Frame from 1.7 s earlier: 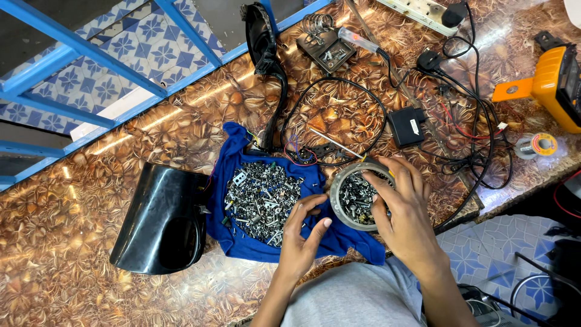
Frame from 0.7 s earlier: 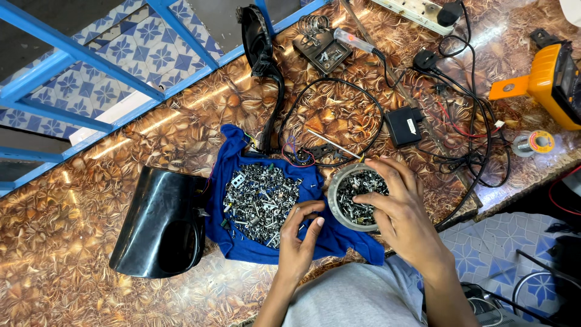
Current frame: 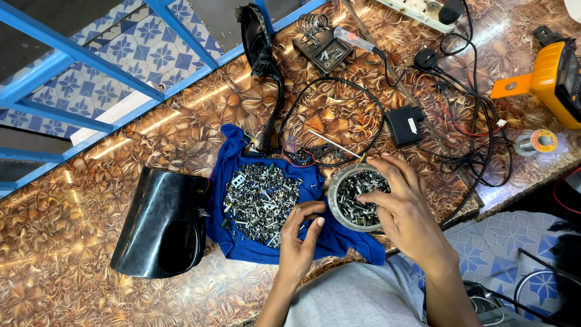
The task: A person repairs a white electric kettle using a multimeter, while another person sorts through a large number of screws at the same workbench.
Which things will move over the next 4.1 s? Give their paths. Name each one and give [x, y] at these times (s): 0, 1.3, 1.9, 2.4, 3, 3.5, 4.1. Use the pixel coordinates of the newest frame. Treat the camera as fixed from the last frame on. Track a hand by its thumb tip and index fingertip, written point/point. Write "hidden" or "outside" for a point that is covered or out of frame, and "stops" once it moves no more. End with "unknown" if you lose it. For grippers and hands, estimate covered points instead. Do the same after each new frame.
right hand: [381, 203]/[359, 200] [376, 203]/[351, 192] [368, 207]/[346, 200] [382, 199]/[357, 183] [383, 200]/[370, 207] [380, 193]/[356, 175] [384, 195]/[356, 194]

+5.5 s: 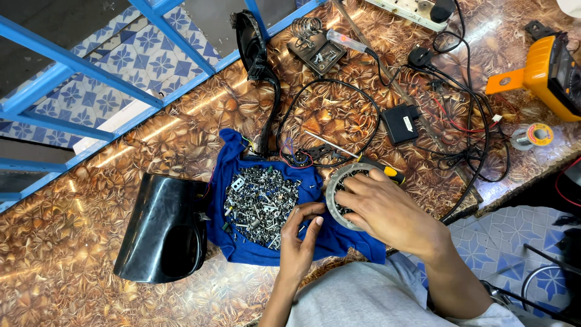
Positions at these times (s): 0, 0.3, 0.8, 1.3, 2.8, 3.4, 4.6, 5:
clear jar of screws: [357, 196] [357, 196] [357, 196] [357, 196] [359, 199] [336, 211] [297, 221] [289, 221]
left hand: [321, 217]/[326, 208] [318, 218]/[323, 209] [318, 218]/[323, 210] [303, 219]/[309, 210] [351, 242]/[327, 177] [332, 251]/[306, 190] [279, 230]/[293, 210] [270, 231]/[286, 210]
right hand: [345, 217]/[348, 212] [351, 210]/[355, 206] [365, 200]/[364, 192] [363, 197]/[365, 190] [369, 244]/[375, 162] [365, 231]/[346, 167] [259, 214]/[272, 198] [252, 214]/[266, 194]

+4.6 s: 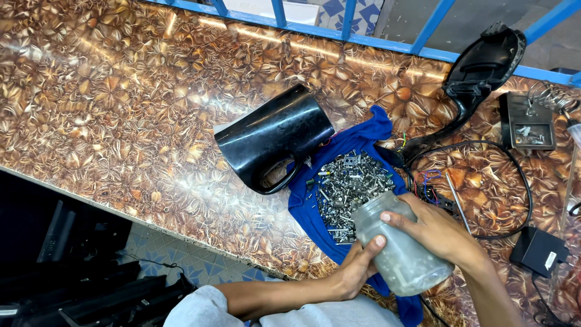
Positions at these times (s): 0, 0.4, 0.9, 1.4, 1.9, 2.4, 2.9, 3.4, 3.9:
clear jar of screws: [401, 245] [396, 239] [393, 240] [402, 251] [453, 271] [476, 285] [473, 283] [475, 285] [475, 287]
left hand: [381, 238]/[389, 227] [375, 233]/[384, 222] [373, 234]/[382, 223] [401, 270]/[386, 222] [440, 307]/[435, 229] [443, 314]/[476, 244] [402, 222]/[405, 204] [386, 207]/[380, 191] [380, 193]/[371, 187]
right hand: [384, 213]/[389, 205] [379, 207]/[388, 198] [377, 208]/[388, 194] [411, 249]/[413, 206] [455, 304]/[482, 245] [457, 320]/[518, 281] [459, 314]/[491, 291] [462, 319]/[488, 294] [463, 321]/[488, 294]

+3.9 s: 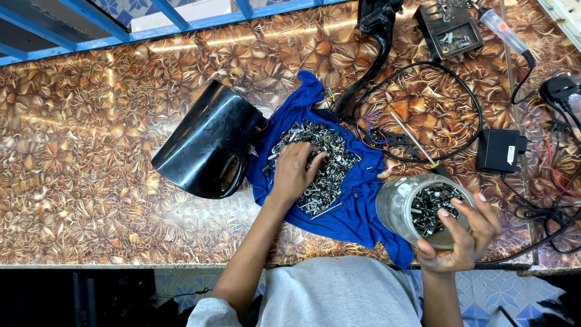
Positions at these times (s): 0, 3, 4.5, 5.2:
clear jar of screws: [425, 211] [463, 233] [419, 216] [419, 215]
right hand: [420, 247]/[441, 212] [441, 260]/[459, 229] [417, 256]/[437, 220] [418, 254]/[436, 219]

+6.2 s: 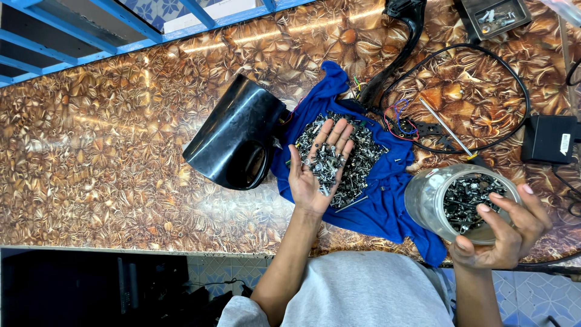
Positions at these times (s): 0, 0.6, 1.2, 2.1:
left hand: [291, 144]/[332, 122] [286, 145]/[330, 122] [282, 147]/[327, 121] [279, 148]/[324, 121]

